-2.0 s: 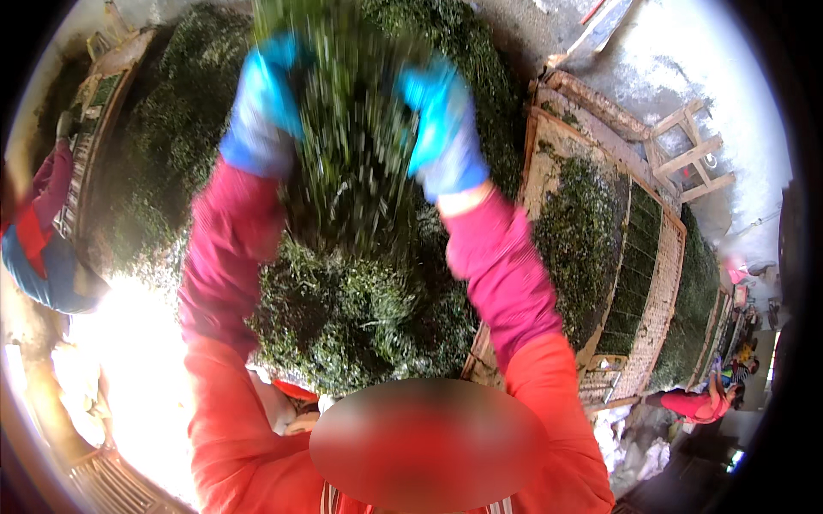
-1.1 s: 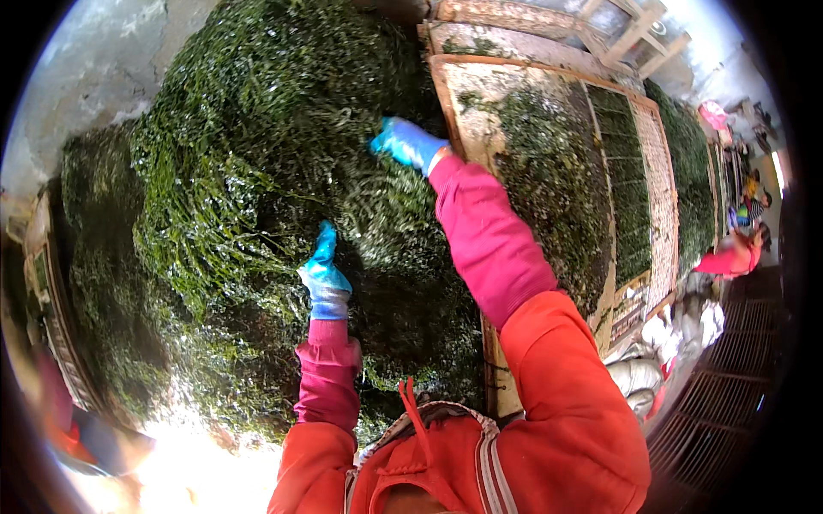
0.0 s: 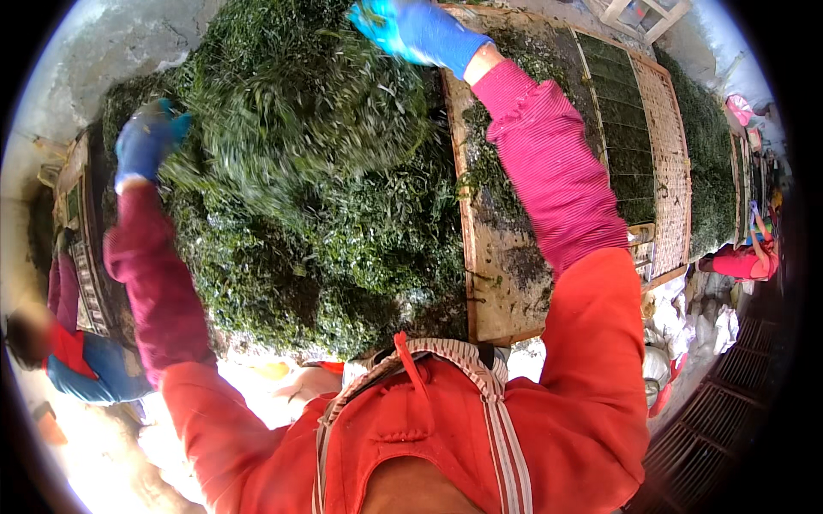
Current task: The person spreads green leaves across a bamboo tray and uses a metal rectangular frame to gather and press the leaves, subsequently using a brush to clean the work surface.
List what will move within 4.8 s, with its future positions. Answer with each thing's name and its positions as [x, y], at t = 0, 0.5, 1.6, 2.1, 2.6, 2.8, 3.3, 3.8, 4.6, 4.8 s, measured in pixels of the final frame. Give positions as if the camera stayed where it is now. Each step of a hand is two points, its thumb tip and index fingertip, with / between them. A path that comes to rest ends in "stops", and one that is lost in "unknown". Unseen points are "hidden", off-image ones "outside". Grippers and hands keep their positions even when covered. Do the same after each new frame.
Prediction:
clump of green leaves: hidden hidden hidden hidden hidden hidden hidden hidden [348, 189] [349, 163]
left hand: [182, 120]/[164, 110] [380, 188]/[380, 150] [337, 132]/[327, 104] [386, 174]/[385, 164] [185, 73]/[177, 66] [336, 223]/[322, 167] [359, 206]/[361, 200] [146, 82]/[136, 63] [338, 218]/[313, 198] [328, 178]/[321, 155]
right hand: [364, 46]/[357, 28] [404, 112]/[402, 110] [430, 141]/[394, 100] [399, 170]/[400, 148] outside [413, 162]/[392, 106] [421, 169]/[419, 151] outside [367, 215]/[367, 185] [389, 159]/[371, 155]

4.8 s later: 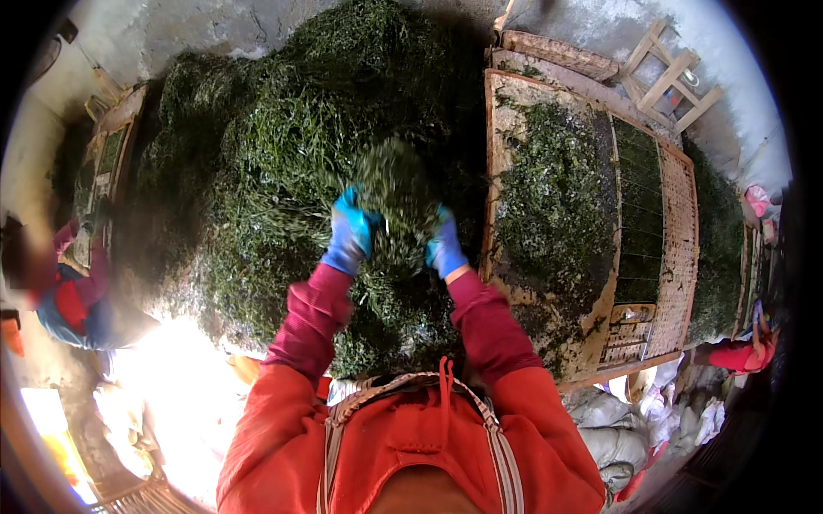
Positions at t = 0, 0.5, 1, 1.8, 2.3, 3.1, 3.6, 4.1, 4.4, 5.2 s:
bunch of long green leaves: hidden hidden [403, 216] [409, 150] [415, 165] [383, 153] [465, 115] [440, 139] [523, 181] [534, 376]
clump of green leaves: [395, 193] [405, 115] hidden hidden hidden hidden hidden hidden hidden hidden
left hand: [374, 200]/[372, 178] [280, 17]/outside [392, 295]/[391, 254] [338, 59]/[357, 61] [372, 94]/[368, 63] [414, 68]/[402, 10] [389, 241]/[385, 240] [416, 51]/[405, 1] [467, 257]/[479, 258] [470, 406]/[499, 383]
right hand: [430, 199]/[415, 192] [439, 52]/[437, 24] [444, 242]/[448, 220] [497, 189]/[499, 172] [438, 143]/[432, 114] outside unknown

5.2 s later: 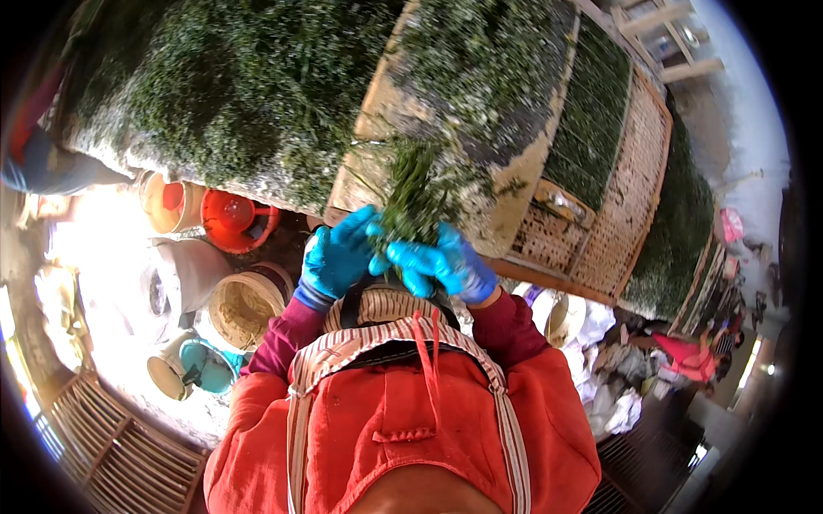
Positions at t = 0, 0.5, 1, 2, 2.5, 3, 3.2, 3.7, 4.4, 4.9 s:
bunch of long green leaves: [414, 199] [477, 253] [508, 196] [539, 222] [550, 227] [560, 233] [536, 212] [536, 225] [554, 230] [551, 225]
left hand: [328, 223]/[376, 212] [461, 195]/[488, 201] [453, 145]/[439, 135] [511, 238]/[519, 218] [533, 229]/[546, 209] [532, 224]/[540, 215] [517, 241]/[526, 228] [513, 239]/[518, 216] [608, 232]/[631, 207] [523, 250]/[537, 227]
right hand: [394, 251]/[379, 233] [491, 286]/[492, 261] [549, 231]/[549, 215] [562, 230]/[567, 216] [486, 91]/[481, 73] [617, 169]/[606, 149] [561, 230]/[549, 217] [548, 249]/[548, 233] [503, 241]/[503, 230] [541, 248]/[540, 233]

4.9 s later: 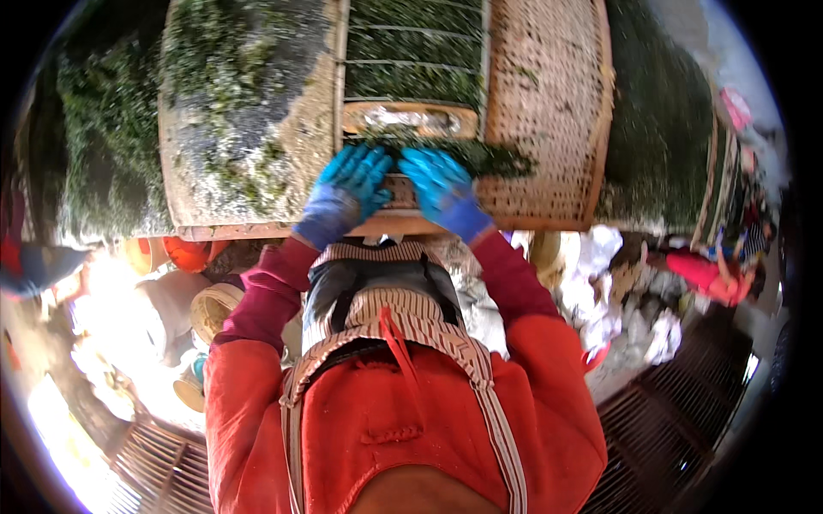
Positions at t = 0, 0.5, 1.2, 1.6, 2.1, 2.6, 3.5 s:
bunch of long green leaves: [418, 152] [471, 167] [424, 155] [413, 153] [414, 150] [409, 157] [407, 159]
left hand: [387, 195]/[392, 161] [392, 206]/[396, 176] [390, 185]/[397, 154] [453, 205]/[455, 165] [443, 189]/[440, 179] [387, 189]/[389, 160] [381, 185]/[371, 150]
right hand: [414, 185]/[401, 168] [240, 78]/[219, 70] [454, 184]/[457, 164] [494, 175]/[504, 138] [483, 134]/[478, 112] [466, 180]/[460, 159] [451, 187]/[440, 163]

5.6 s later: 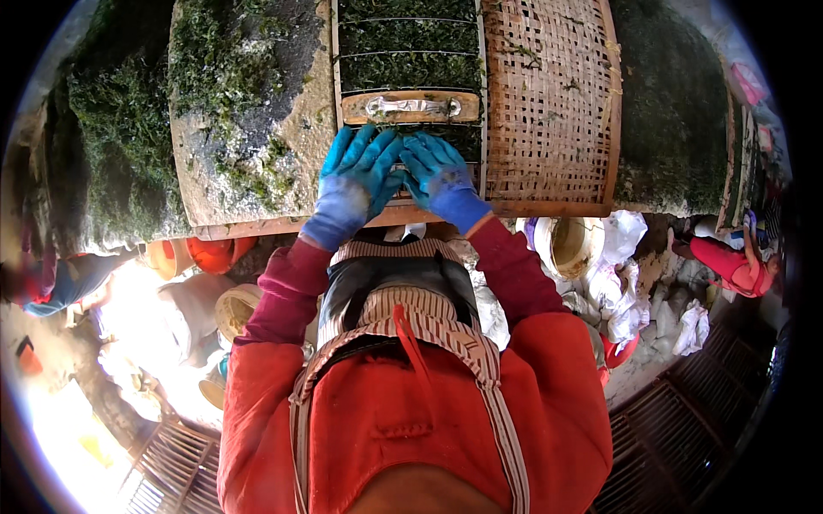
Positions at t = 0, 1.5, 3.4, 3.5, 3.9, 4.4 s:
wooden press block with metal handle: [410, 107] [414, 149] hidden hidden hidden hidden
bunch of long green leaves: [411, 141] [415, 109] stops
bunch of long green leaves: hidden hidden [99, 111] [112, 116] [64, 108] [81, 49]
left hand: [392, 173]/[398, 142] [405, 148]/[400, 138] [56, 119]/[58, 109] [86, 141]/[76, 139] [52, 181]/[55, 144] [183, 136]/[187, 137]
right hand: [409, 174]/[406, 154] [386, 227]/[381, 211] [109, 100]/[120, 88] [112, 94]/[119, 89] unknown

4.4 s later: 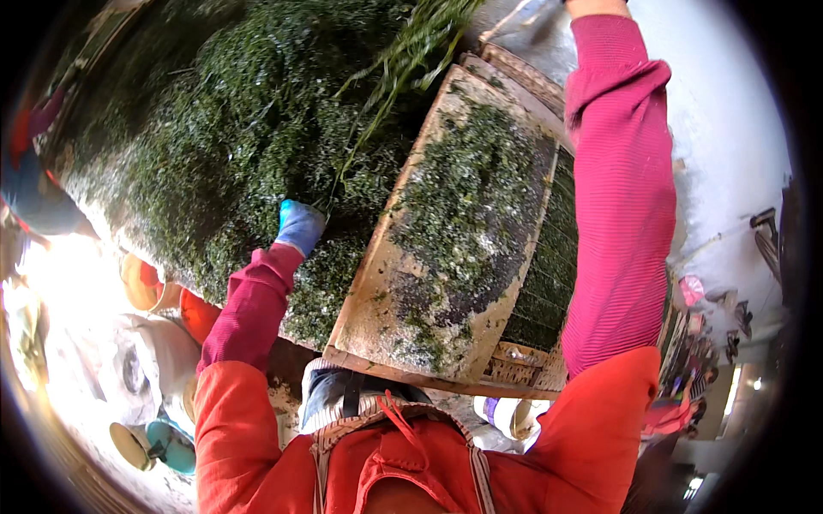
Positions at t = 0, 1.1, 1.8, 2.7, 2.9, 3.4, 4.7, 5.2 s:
bunch of long green leaves: [409, 58] [475, 361] [513, 371] [496, 369] [500, 373] [514, 373] [504, 366] [511, 369]
small handful of leaf scraps: hidden hidden hidden [440, 183] [479, 229] [579, 320] hidden hidden
left hand: [312, 221]/[311, 222] [441, 339]/[430, 333] [484, 368]/[501, 344] [478, 375]/[489, 362] [479, 383]/[486, 368] [480, 377]/[488, 367] [540, 360]/[553, 328] [459, 316]/[462, 292]
right hand: outside [504, 371]/[508, 367] [547, 367]/[551, 356] [436, 220]/[431, 209] [490, 224]/[490, 206] [592, 340]/[583, 325] [472, 383]/[472, 375] [488, 382]/[490, 370]

